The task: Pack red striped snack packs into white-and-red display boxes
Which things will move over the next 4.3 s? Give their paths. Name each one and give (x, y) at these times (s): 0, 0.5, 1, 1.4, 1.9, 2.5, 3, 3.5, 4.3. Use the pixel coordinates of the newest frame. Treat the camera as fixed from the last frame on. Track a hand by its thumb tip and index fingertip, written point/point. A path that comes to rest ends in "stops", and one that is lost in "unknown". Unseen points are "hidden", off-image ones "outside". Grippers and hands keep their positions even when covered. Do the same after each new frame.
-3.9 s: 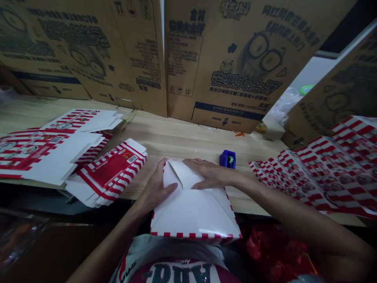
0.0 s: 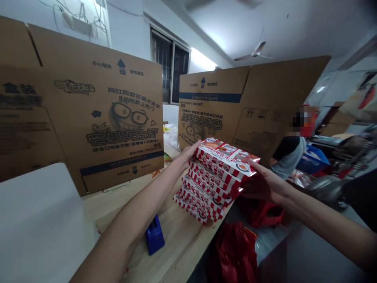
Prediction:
white-and-red display box: (41, 240) (41, 240) (41, 240) (41, 240) (41, 240) (41, 240) (41, 240) (41, 240) outside
bundle of red striped snack packs: (224, 163) (227, 163) outside outside outside outside outside hidden outside
left hand: (202, 140)/(203, 148) (204, 142)/(200, 146) outside outside outside outside outside unknown
right hand: (246, 160)/(242, 172) (254, 161)/(244, 162) (204, 256)/(186, 219) outside/(125, 261) outside/(112, 265) outside outside outside (62, 254)/(45, 221)

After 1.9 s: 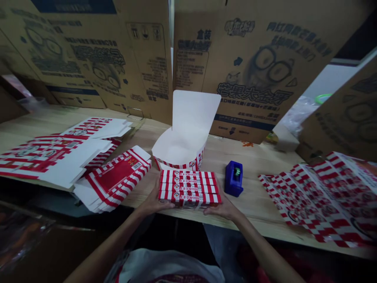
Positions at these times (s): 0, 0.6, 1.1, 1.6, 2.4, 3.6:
white-and-red display box: (181, 146) (181, 146) (181, 146) (181, 146) (190, 163) (195, 164)
bundle of red striped snack packs: (188, 189) (181, 189) (177, 190) (181, 160) (187, 145) hidden
left hand: (173, 206)/(168, 176) (174, 203)/(167, 172) (170, 205)/(162, 173) (138, 176)/(136, 153) (166, 154)/(164, 153) (172, 176)/(192, 182)
right hand: (204, 214)/(212, 175) (200, 214)/(190, 174) (193, 207)/(186, 177) (201, 182)/(195, 131) (201, 148)/(197, 128) unknown

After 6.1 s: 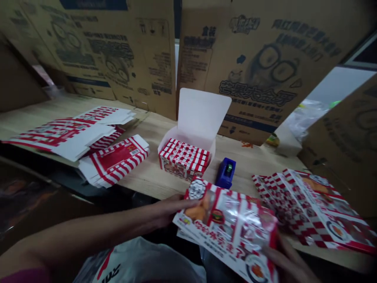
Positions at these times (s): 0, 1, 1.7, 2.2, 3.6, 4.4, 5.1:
bundle of red striped snack packs: (230, 228) (163, 180) (166, 179) (160, 175) (156, 179) (158, 179) (154, 177)
left hand: (201, 203)/(207, 204) (150, 193)/(155, 168) (153, 193)/(153, 164) (152, 194)/(152, 164) (152, 196)/(155, 167) (152, 196)/(157, 173) (152, 193)/(156, 170)

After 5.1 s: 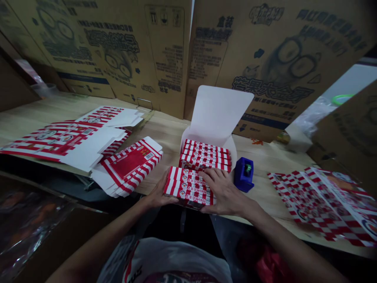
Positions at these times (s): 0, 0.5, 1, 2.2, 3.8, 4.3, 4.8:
bundle of red striped snack packs: (190, 187) (188, 187) (189, 187) (187, 190) (183, 191) (225, 150) (219, 120)
left hand: (178, 201)/(177, 175) (178, 202)/(174, 170) (176, 208)/(176, 176) (175, 208)/(177, 183) (172, 206)/(173, 188) (187, 189)/(161, 140) (219, 168)/(208, 150)
right hand: (202, 212)/(199, 175) (202, 207)/(194, 173) (202, 202)/(191, 170) (200, 215)/(194, 174) (202, 207)/(192, 174) (254, 176)/(254, 123) (233, 132)/(235, 99)

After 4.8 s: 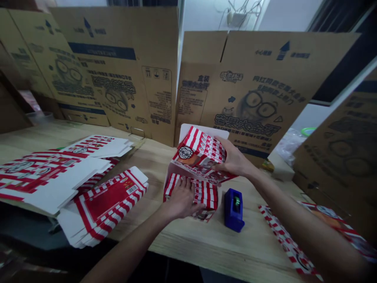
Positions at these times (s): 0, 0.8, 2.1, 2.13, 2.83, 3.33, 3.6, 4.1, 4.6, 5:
bundle of red striped snack packs: (201, 153) (197, 165) (193, 173) (194, 174) (195, 176) (195, 176) (195, 176) (195, 176) (195, 176) hidden
left hand: (204, 204)/(194, 183) (203, 209)/(193, 187) (203, 210)/(194, 190) (203, 210)/(194, 189) (165, 162)/(167, 161) (178, 163)/(183, 163) (188, 174)/(183, 166) (181, 170)/(183, 168) (180, 168)/(179, 153) (184, 176)/(183, 168)
right hand: (213, 167)/(213, 137) (205, 166)/(195, 150) (183, 172)/(181, 163) (182, 173)/(180, 164) (179, 176)/(179, 165) (224, 175)/(219, 166) (206, 179)/(209, 170) (213, 177)/(208, 172) (212, 175)/(212, 164) (212, 182)/(209, 174)

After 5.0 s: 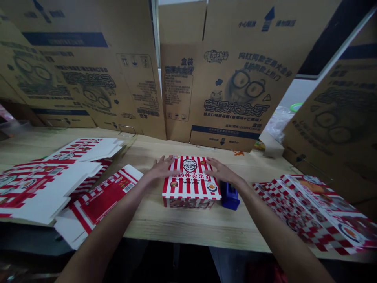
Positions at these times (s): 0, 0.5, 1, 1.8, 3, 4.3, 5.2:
white-and-red display box: (191, 182) (189, 181) (189, 181) (189, 180) (191, 182) (188, 183) (188, 174)
left hand: (178, 167)/(177, 160) (183, 204)/(184, 175) (185, 202)/(185, 177) (179, 197)/(182, 182) (177, 200)/(187, 187) (193, 201)/(195, 188) (183, 189)/(187, 181)
right hand: (206, 169)/(203, 162) (199, 202)/(196, 175) (198, 204)/(195, 176) (199, 197)/(196, 181) (203, 201)/(196, 188) (212, 203)/(205, 195) unknown

